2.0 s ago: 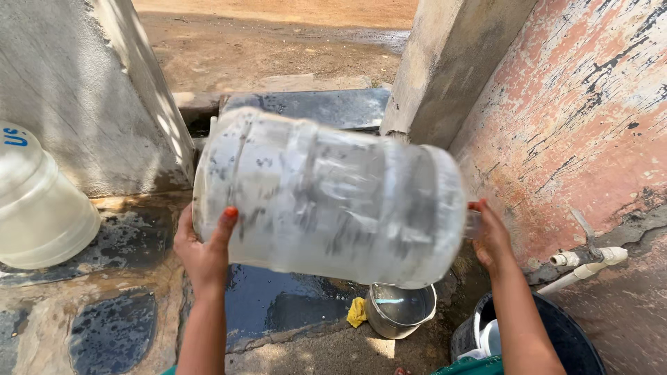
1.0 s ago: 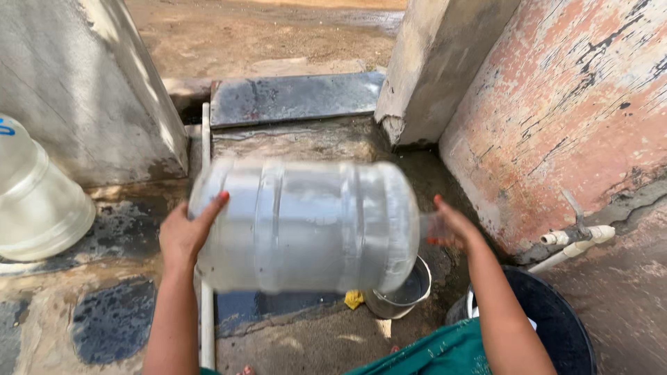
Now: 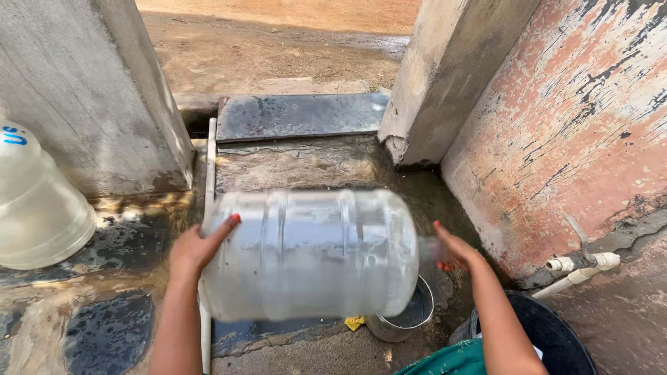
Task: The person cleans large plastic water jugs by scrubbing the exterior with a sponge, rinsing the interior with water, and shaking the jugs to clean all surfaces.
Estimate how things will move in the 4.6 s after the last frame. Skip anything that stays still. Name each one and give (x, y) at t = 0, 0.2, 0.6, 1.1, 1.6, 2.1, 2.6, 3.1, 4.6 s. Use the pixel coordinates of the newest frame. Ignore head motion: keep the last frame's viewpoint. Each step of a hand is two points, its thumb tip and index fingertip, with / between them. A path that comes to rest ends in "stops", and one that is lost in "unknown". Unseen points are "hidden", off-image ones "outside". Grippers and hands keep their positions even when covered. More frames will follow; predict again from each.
large clear plastic water jug: (313, 254) (316, 272) (322, 177) (310, 273) (330, 172) (314, 277) (330, 172) (320, 278) (347, 178)
left hand: (236, 221)/(209, 232) (237, 230)/(211, 250) (207, 232)/(184, 183) (239, 223)/(208, 242) (163, 247)/(170, 203) (240, 229)/(207, 249) (158, 292)/(140, 228) (252, 236)/(216, 251) (234, 272)/(192, 198)
right hand: (440, 222)/(429, 248) (445, 226)/(435, 248) (477, 201)/(463, 194) (430, 234)/(427, 264) (505, 184)/(469, 176) (433, 227)/(426, 246) (528, 192)/(499, 179) (437, 228)/(429, 258) (525, 190)/(500, 181)

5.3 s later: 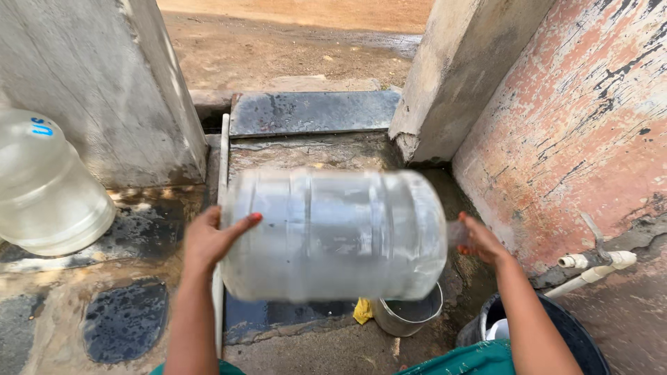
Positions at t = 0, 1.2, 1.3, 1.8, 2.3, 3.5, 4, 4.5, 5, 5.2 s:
large clear plastic water jug: (333, 235) (357, 146) (361, 164) (327, 254) (337, 157) (305, 256) (347, 131) (316, 269) (320, 148) (319, 156)
left hand: (252, 219)/(230, 217) (206, 247)/(178, 186) (239, 275)/(182, 201) (259, 220)/(223, 232) (205, 244)/(173, 192) (235, 218)/(203, 237) (212, 189)/(177, 140) (246, 220)/(212, 230) (168, 250)/(129, 190) (201, 217)/(168, 176)
right hand: (464, 214)/(452, 230) (553, 187)/(515, 180) (549, 183)/(510, 173) (444, 226)/(435, 249) (525, 184)/(502, 175) (420, 236)/(414, 242) (527, 169)/(507, 166) (434, 225)/(430, 260) (517, 168)/(486, 157) (493, 170)/(464, 173)

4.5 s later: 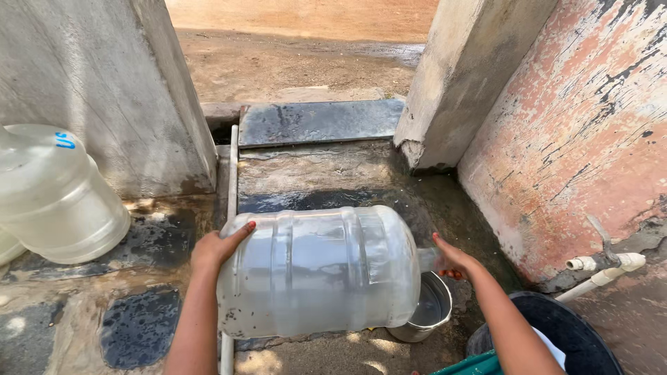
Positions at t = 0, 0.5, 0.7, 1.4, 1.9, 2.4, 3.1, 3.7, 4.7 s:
large clear plastic water jug: (320, 272) (327, 152) (325, 159) (342, 141) (331, 243) (331, 141) (332, 221) (328, 215) (322, 201)
left hand: (253, 223)/(219, 232) (183, 244)/(146, 189) (213, 216)/(181, 177) (177, 197)/(183, 169) (256, 206)/(229, 216) (180, 206)/(180, 182) (233, 205)/(216, 212) (244, 203)/(213, 206) (240, 204)/(214, 200)
right hand: (437, 230)/(434, 266) (518, 173)/(488, 162) (495, 175)/(466, 178) (534, 188)/(518, 180) (453, 225)/(447, 239) (538, 181)/(522, 179) (476, 198)/(468, 209) (470, 205)/(461, 223) (460, 196)/(450, 210)

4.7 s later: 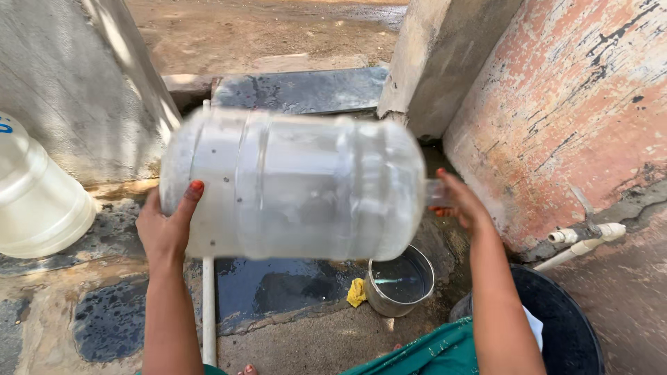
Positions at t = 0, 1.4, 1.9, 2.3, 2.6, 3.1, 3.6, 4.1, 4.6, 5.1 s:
large clear plastic water jug: (296, 184) (304, 133) (314, 241) (275, 127) (293, 142) (295, 196) (303, 160) (292, 150) (306, 185) (288, 149)
left hand: (201, 193)/(175, 189) (108, 228)/(124, 176) (237, 206)/(202, 223) (122, 214)/(122, 182) (179, 212)/(150, 165) (188, 197)/(174, 198) (210, 200)/(171, 176) (127, 207)/(136, 192) (207, 194)/(183, 200) (94, 213)/(134, 191)
right hand: (443, 174)/(433, 188) (509, 167)/(487, 157) (438, 199)/(433, 228) (487, 165)/(466, 158) (479, 160)/(458, 159) (450, 183)/(435, 192) (495, 166)/(464, 173) (502, 166)/(483, 168) (461, 178)/(442, 195) (484, 171)/(473, 168)

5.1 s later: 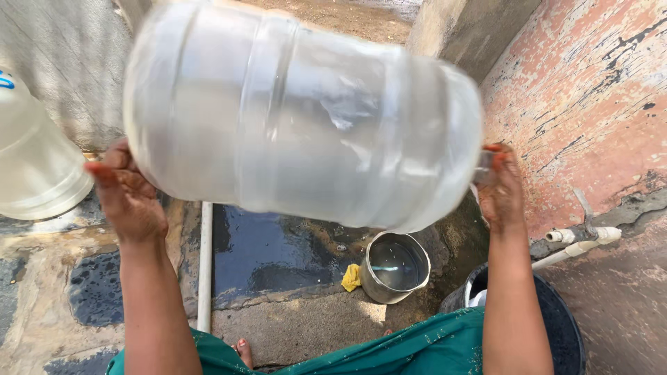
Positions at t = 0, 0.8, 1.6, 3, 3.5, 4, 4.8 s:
large clear plastic water jug: (304, 120) (308, 196) (318, 236) (329, 105) (403, 63) (568, 100) (573, 124)
left hand: (116, 167)/(151, 152) (213, 172)/(192, 177) (248, 187)/(211, 202) unknown
right hand: (496, 156)/(484, 154) (453, 171)/(439, 191) (437, 197)/(432, 221) (381, 198)/(365, 194) (387, 158)/(371, 153) (415, 158)/(399, 154) (453, 207)/(440, 199)

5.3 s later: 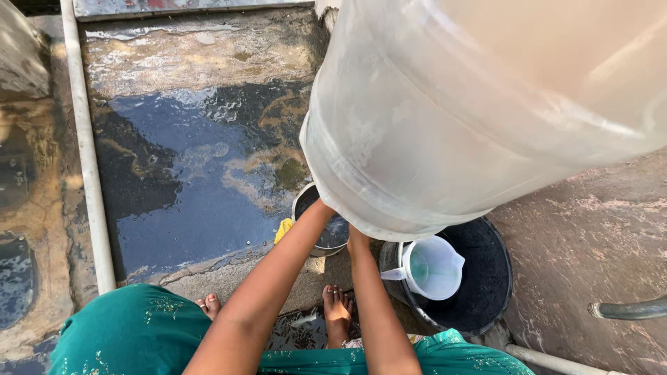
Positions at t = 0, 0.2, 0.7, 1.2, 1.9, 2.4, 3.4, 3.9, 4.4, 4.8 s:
large clear plastic water jug: (474, 94) (465, 105) (393, 71) (380, 52) (333, 74) (383, 36) (357, 60) (154, 91) (197, 243) (190, 228)
left hand: (365, 190)/(365, 168) (380, 211)/(380, 188) (357, 203)/(353, 187) (356, 192)/(351, 179) (339, 204)/(336, 188) (361, 190)/(357, 168) (359, 193)/(351, 173) (286, 143)/(289, 133) (174, 178)/(226, 161) (154, 182)/(205, 161)
right hand: (363, 199)/(353, 195) (387, 204)/(381, 195) (366, 191)/(351, 183) (360, 190)/(347, 183) (347, 213)/(340, 212) (373, 183)/(355, 166) (368, 194)/(356, 185) (316, 203)/(320, 193) (424, 237)/(437, 219) (599, 218)/(625, 234)

